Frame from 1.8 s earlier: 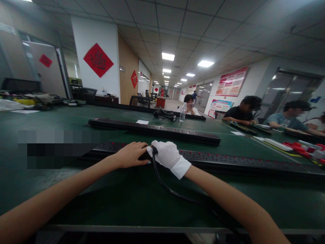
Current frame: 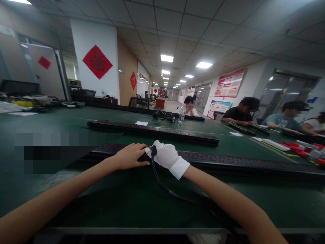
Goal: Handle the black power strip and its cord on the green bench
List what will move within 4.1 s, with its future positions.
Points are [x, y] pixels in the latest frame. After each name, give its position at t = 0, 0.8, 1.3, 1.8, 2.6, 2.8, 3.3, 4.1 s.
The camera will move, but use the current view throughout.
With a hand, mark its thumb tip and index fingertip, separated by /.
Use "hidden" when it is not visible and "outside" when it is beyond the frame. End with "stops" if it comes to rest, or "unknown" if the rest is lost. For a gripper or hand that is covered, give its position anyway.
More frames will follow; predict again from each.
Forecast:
black power cord with plug: [153, 151] [154, 152] [154, 151] [158, 151] [165, 149] [165, 148] [166, 149] [165, 152]
left hand: [148, 163]/[151, 150] [148, 162]/[150, 151] [148, 163]/[151, 150] [149, 163]/[155, 147] [153, 165]/[157, 147] [157, 167]/[159, 151] stops
right hand: [147, 151]/[156, 148] [147, 151]/[156, 149] [148, 151]/[150, 145] unknown

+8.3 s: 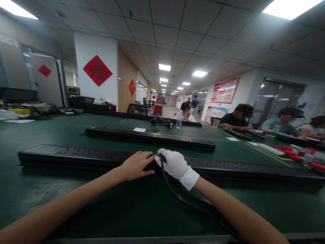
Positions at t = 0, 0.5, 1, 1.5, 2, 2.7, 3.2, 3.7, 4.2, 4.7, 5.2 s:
black power cord with plug: [161, 158] [162, 158] [162, 158] [162, 158] [162, 158] [162, 158] [182, 134] [173, 154] [173, 159] [171, 159] [164, 158]
long black power strip: [161, 165] [161, 165] [161, 165] [161, 165] [161, 165] [161, 165] [162, 163] [162, 165] [161, 164] [161, 164] [155, 164]
right hand: [159, 157]/[160, 152] [159, 157]/[160, 153] [159, 157]/[160, 152] [159, 157]/[160, 152] [159, 157]/[160, 152] [159, 158]/[161, 151] [174, 137]/[174, 130] [170, 155]/[169, 150] [168, 161]/[170, 155] [165, 156]/[169, 155] [157, 158]/[162, 152]

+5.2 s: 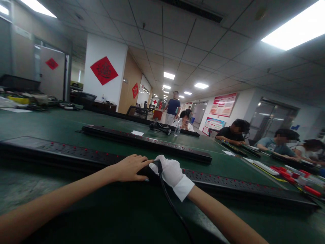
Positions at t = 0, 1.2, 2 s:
black power cord with plug: [159, 165] [138, 164] [139, 165]
long black power strip: [149, 171] [129, 168] [129, 169]
left hand: [147, 178]/[154, 161] [136, 175]/[139, 164] [136, 174]/[136, 166]
right hand: [152, 165]/[158, 160] [134, 159]/[139, 157] [135, 160]/[141, 160]

